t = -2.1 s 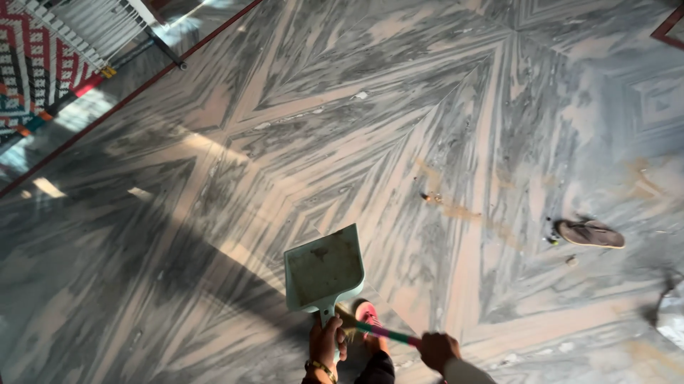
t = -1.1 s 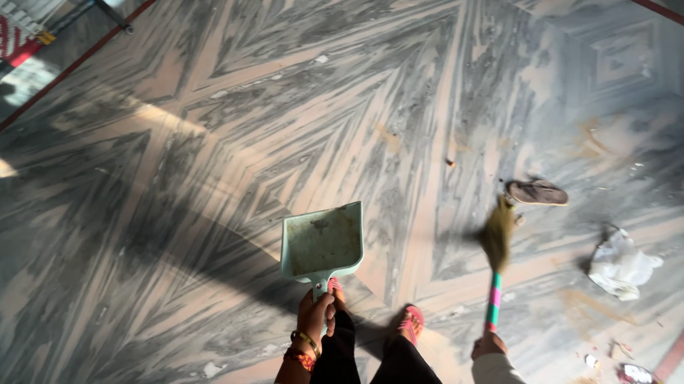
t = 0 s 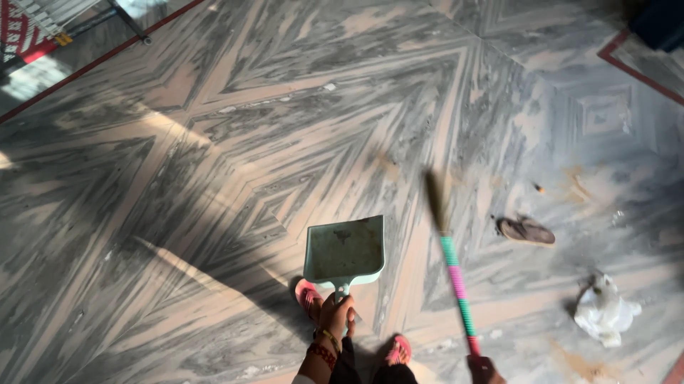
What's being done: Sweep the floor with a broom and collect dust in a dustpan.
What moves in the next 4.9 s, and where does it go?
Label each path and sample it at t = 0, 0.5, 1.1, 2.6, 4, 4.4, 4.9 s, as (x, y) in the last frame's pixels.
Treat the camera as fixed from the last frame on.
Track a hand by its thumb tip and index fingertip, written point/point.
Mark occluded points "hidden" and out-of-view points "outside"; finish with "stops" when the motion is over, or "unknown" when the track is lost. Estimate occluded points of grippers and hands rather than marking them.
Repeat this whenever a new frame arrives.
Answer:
pale green plastic dustpan: (344, 254) (291, 243) (284, 249) (307, 258) (244, 197) (237, 179) (277, 136)
grass broom with green and pink handle: (448, 251) (285, 291) (378, 211) (324, 258) (306, 242) (296, 175) (441, 194)
left hand: (352, 299)/(351, 303) (306, 284)/(307, 284) (299, 288)/(300, 290) (322, 297)/(324, 300) (256, 230)/(258, 233) (251, 211)/(252, 213) (281, 168)/(283, 171)
right hand: (467, 356)/(476, 357) (343, 286)/(347, 279) (403, 250)/(404, 258) (395, 307)/(404, 302) (370, 275)/(376, 266) (340, 200)/(344, 204) (423, 237)/(421, 246)

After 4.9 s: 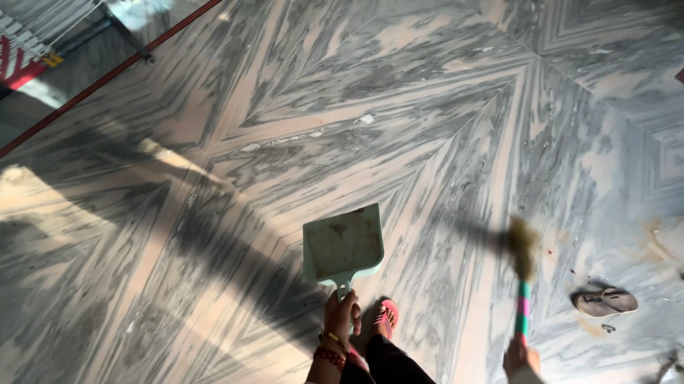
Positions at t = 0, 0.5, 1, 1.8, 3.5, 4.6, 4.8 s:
pale green plastic dustpan: (343, 247) (348, 231) (332, 167) (366, 135) (368, 74) (396, 30) (394, 11)
grass broom with green and pink handle: (524, 288) (394, 257) (382, 180) (366, 199) (355, 114) (348, 106) (348, 105)
left hand: (354, 296)/(355, 296) (352, 271)/(351, 275) (328, 206)/(328, 207) (360, 169)/(359, 172) (369, 106)/(367, 109) (390, 53)/(388, 55) (385, 36)/(384, 38)
right hand: (505, 343)/(503, 353) (430, 341)/(429, 331) (409, 236)/(414, 237) (418, 261)/(419, 248) (392, 134)/(396, 136) unknown

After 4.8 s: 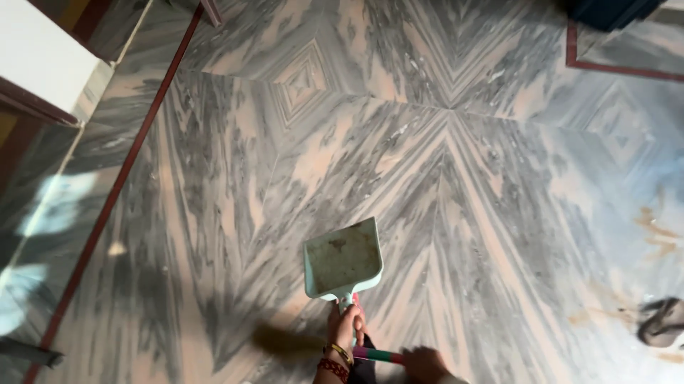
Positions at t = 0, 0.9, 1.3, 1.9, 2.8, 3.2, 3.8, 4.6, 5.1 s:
pale green plastic dustpan: (343, 261) (311, 244) (324, 232) (326, 204) (347, 174) (345, 179) (399, 106) (376, 112) (392, 88)
grass broom with green and pink handle: (342, 350) (527, 269) (371, 258) (448, 199) (352, 209) (451, 164) (430, 170) (473, 132) (458, 124)
left hand: (356, 308)/(355, 306) (319, 282)/(319, 285) (330, 269)/(331, 273) (332, 235)/(329, 239) (350, 210)/(348, 210) (351, 215)/(348, 214) (395, 135)/(395, 138) (372, 137)/(369, 141) (384, 115)/(382, 118)
right hand: (411, 367)/(407, 355) (508, 351)/(519, 360) (438, 328)/(444, 322) (454, 268)/(450, 270) (405, 237)/(406, 231) (454, 218)/(458, 226) (449, 253)/(452, 249) (474, 179)/(477, 182) (463, 201)/(471, 197)

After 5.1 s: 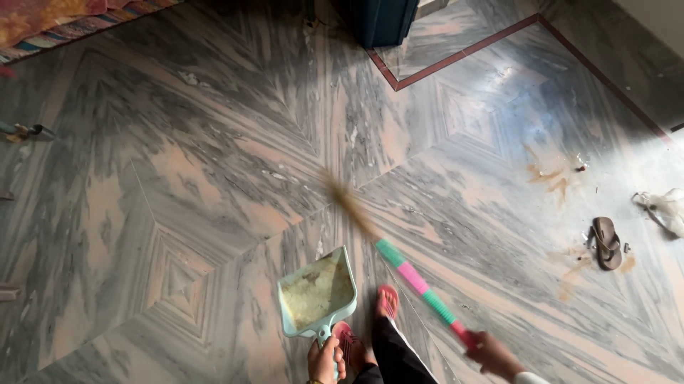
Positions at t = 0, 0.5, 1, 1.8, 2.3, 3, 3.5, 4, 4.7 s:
pale green plastic dustpan: (317, 295) (323, 274) (329, 255) (389, 193) (377, 193) (341, 191) (350, 141) (307, 134) (332, 109)
grass broom with green and pink handle: (391, 255) (311, 298) (481, 215) (481, 251) (460, 195) (433, 177) (350, 184) (341, 143) (416, 139)
right hand: (467, 348)/(466, 329) (365, 319)/(359, 311) (475, 261)/(481, 267) (525, 320)/(525, 321) (498, 283)/(502, 279) (452, 230)/(454, 231) (411, 229)/(413, 222) (375, 181)/(382, 184) (442, 202)/(453, 204)

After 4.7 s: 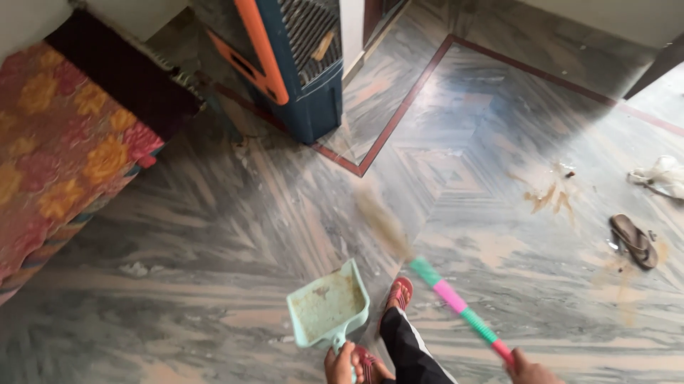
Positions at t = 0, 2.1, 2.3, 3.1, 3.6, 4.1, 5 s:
pale green plastic dustpan: (328, 307) (354, 156) (353, 143) (350, 142) (358, 120) (365, 108) (366, 100)
grass broom with green and pink handle: (425, 272) (391, 202) (407, 194) (474, 156) (360, 171) (450, 127) (386, 96)
left hand: (350, 340)/(350, 347) (362, 187)/(360, 191) (359, 173)/(357, 177) (354, 169)/(353, 174) (364, 145)/(362, 150) (371, 130)/(370, 135) (373, 122)/(372, 126)
right hand: (501, 358)/(511, 347) (438, 278)/(441, 277) unknown

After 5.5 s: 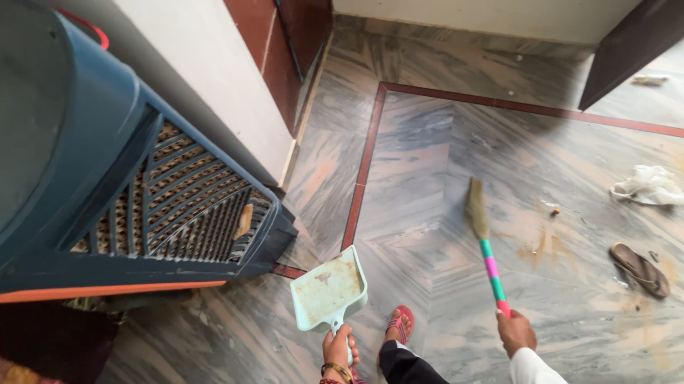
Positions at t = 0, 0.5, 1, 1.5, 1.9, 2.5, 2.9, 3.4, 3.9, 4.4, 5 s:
pale green plastic dustpan: (329, 292) (355, 270) (349, 271) (335, 265) (304, 228) (306, 192) (304, 186) (295, 192) (296, 211) (287, 232) (271, 234)
grass broom with green and pink handle: (485, 247) (392, 276) (483, 266) (360, 225) (386, 206) (382, 183) (327, 198) (319, 176) (242, 126) (258, 163) (286, 184)
left hand: (348, 325)/(348, 330) (369, 307)/(369, 311) (363, 310)/(363, 314) (349, 296)/(349, 301) (317, 257)/(315, 260) (317, 217)/(317, 222) (316, 210)/(315, 214) (309, 207)/(308, 211) (315, 224)/(316, 229) (312, 240)/(313, 241) (289, 247)/(290, 252)
right hand: (496, 310)/(501, 313) (451, 343)/(456, 329) (500, 327)/(502, 334) (412, 297)/(418, 283) (412, 257)/(411, 262) (430, 258)/(435, 249) (371, 227)/(378, 224) (381, 189)/(380, 179) (302, 143)/(304, 138) (285, 166)/(288, 167) (344, 201)/(345, 194)

